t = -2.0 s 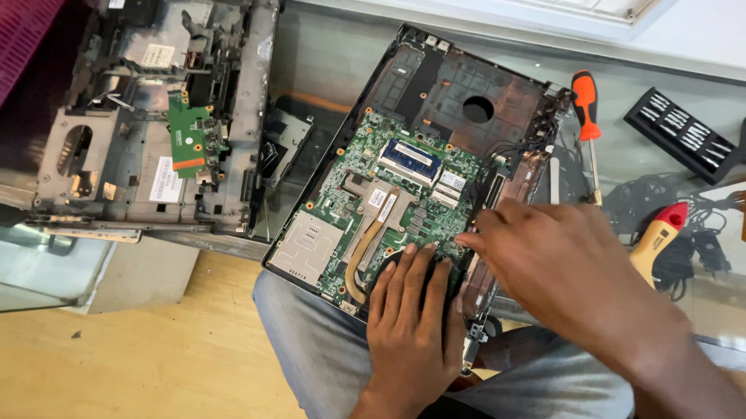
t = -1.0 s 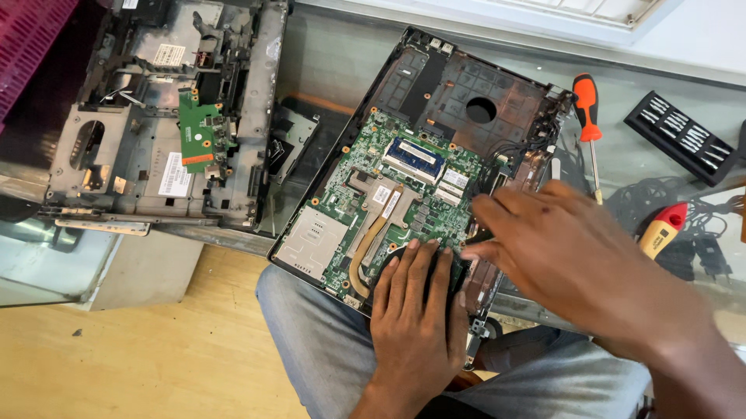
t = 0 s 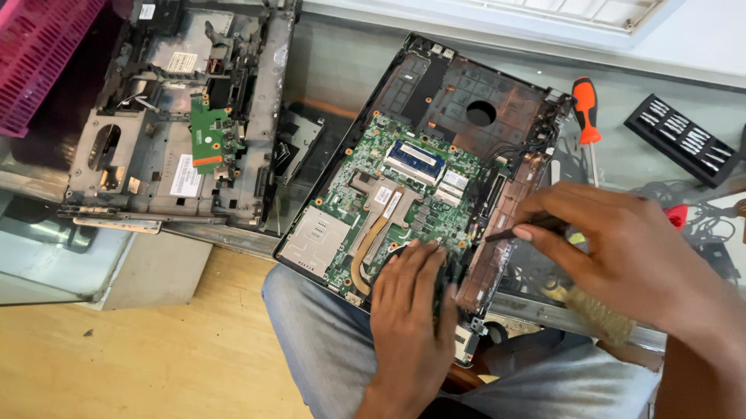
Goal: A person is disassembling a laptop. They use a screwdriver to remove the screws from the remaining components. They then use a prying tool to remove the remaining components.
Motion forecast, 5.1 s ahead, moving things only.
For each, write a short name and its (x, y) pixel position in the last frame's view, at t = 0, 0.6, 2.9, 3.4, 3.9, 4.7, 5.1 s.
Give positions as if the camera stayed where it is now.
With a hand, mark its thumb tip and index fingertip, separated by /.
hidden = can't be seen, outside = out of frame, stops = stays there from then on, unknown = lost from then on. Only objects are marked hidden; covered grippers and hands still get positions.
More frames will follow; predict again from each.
black tweezers: (527, 229) (740, 302) hidden hidden (613, 258) (466, 219) (373, 262)
left hand: (452, 290)/(444, 257) (449, 234)/(465, 231) (402, 330)/(378, 286) (400, 332)/(378, 287) (400, 333)/(379, 288) (394, 327)/(378, 281) (391, 331)/(372, 283)
right hand: (524, 241)/(518, 233) outside unknown

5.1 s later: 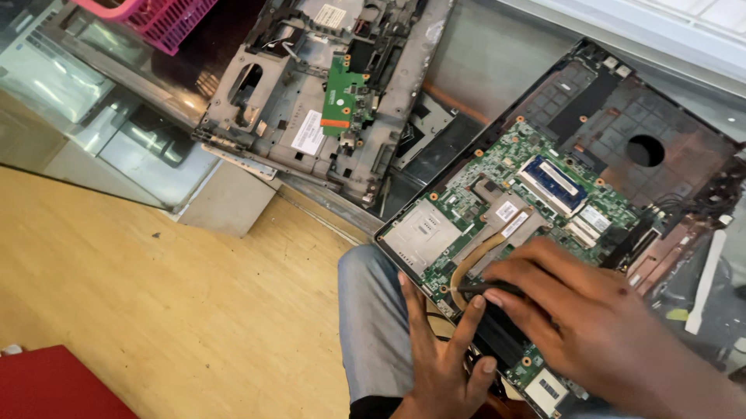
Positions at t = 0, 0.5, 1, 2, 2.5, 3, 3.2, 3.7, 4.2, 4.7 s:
black tweezers: (492, 287) (481, 285) (457, 287) hidden hidden hidden hidden hidden hidden (482, 284)
left hand: (489, 364)/(477, 305) (489, 367)/(480, 309) (486, 365)/(473, 309) (412, 313)/(419, 296) (444, 292)/(446, 301) (458, 305)/(456, 292) (453, 298)/(460, 284) (433, 306)/(457, 294) (434, 312)/(458, 299) (462, 312)/(460, 303)
right hand: (502, 315)/(489, 287) (490, 309)/(478, 282) (491, 322)/(461, 296) (467, 305)/(434, 305) (465, 302)/(434, 283) (466, 291)/(465, 275) (489, 297)/(438, 282) (488, 317)/(442, 279) (467, 310)/(463, 290) (488, 302)/(476, 289)

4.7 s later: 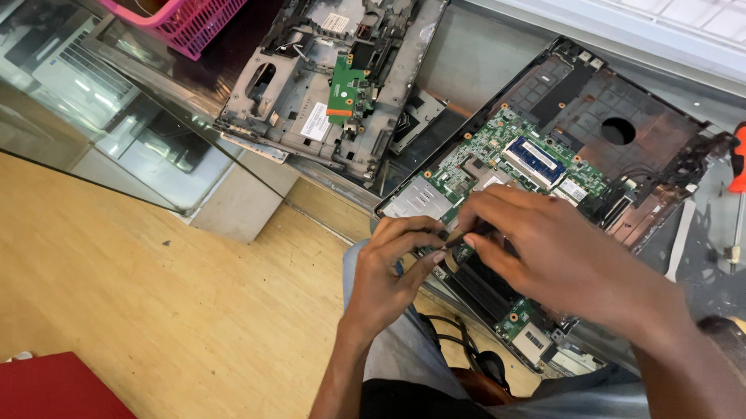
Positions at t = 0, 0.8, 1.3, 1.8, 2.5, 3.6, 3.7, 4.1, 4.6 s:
black tweezers: (466, 235) (633, 292) (659, 297) (623, 322) (623, 334) (632, 361) (627, 361) (628, 357) (664, 375)
small silver-white connector piece: hidden (566, 281) (587, 283) (576, 294) (568, 306) hidden hidden (588, 329) (625, 341)
left hand: (449, 261)/(447, 253) (557, 285)/(561, 278) (573, 287)/(570, 282) (574, 292)/(572, 291) (517, 312)/(570, 296) (561, 337)/(587, 317) (558, 333)/(591, 318) (559, 330)/(600, 330) (635, 335)/(624, 342)
right hand: (471, 248)/(462, 242) (625, 306)/(625, 293) (662, 327)/(670, 314) (618, 337)/(610, 313) (606, 346)/(595, 324) (604, 362)/(579, 331) (601, 362)/(574, 332) (605, 361)/(579, 328) (638, 374)/(623, 347)

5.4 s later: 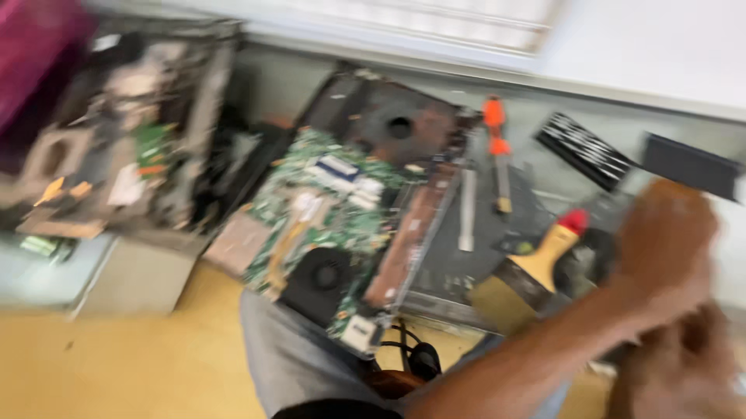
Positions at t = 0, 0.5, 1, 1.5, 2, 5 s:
black tweezers: hidden hidden hidden (359, 206) (312, 189) (339, 110)

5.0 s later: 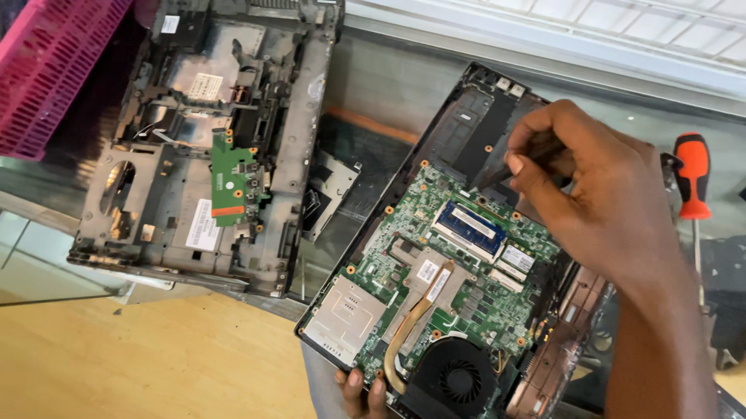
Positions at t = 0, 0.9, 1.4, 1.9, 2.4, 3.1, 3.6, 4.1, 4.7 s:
black tweezers: (515, 168) (568, 169) (586, 190) (640, 265) (556, 228) (562, 221) (555, 217) (511, 232) (466, 248)
left hand: (393, 401)/(383, 389) (382, 396)/(377, 380) (378, 393)/(379, 381) (365, 402)/(371, 379) (432, 325)/(432, 289) outside/(445, 335) (447, 409)/(420, 363) (400, 407)/(396, 384) (400, 412)/(394, 385)
right hand: (517, 172)/(515, 158) (544, 184)/(544, 192) (574, 150)/(544, 163) (588, 199)/(554, 228) (529, 196)/(498, 196) (544, 182)/(517, 184) (536, 179)/(513, 183) (508, 228)/(485, 213) (467, 248)/(450, 243)

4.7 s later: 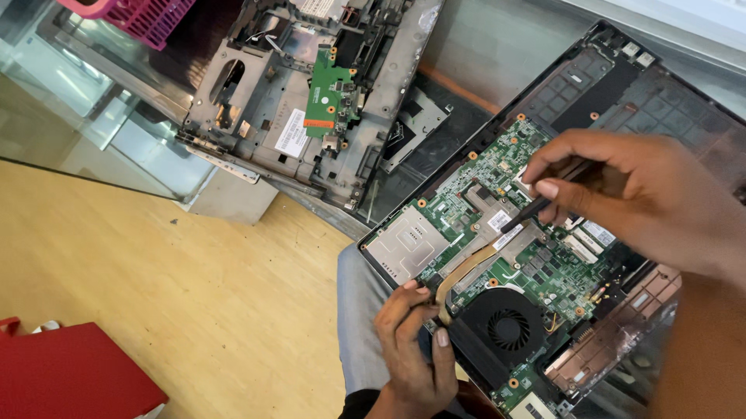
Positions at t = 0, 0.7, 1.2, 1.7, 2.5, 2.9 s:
black tweezers: (545, 200) (483, 248) (475, 267) (537, 278) (632, 295) outside
right hand: (548, 200)/(529, 193) (464, 269)/(451, 266) (459, 288)/(446, 284) (473, 339)/(442, 299) (634, 333)/(628, 301) outside

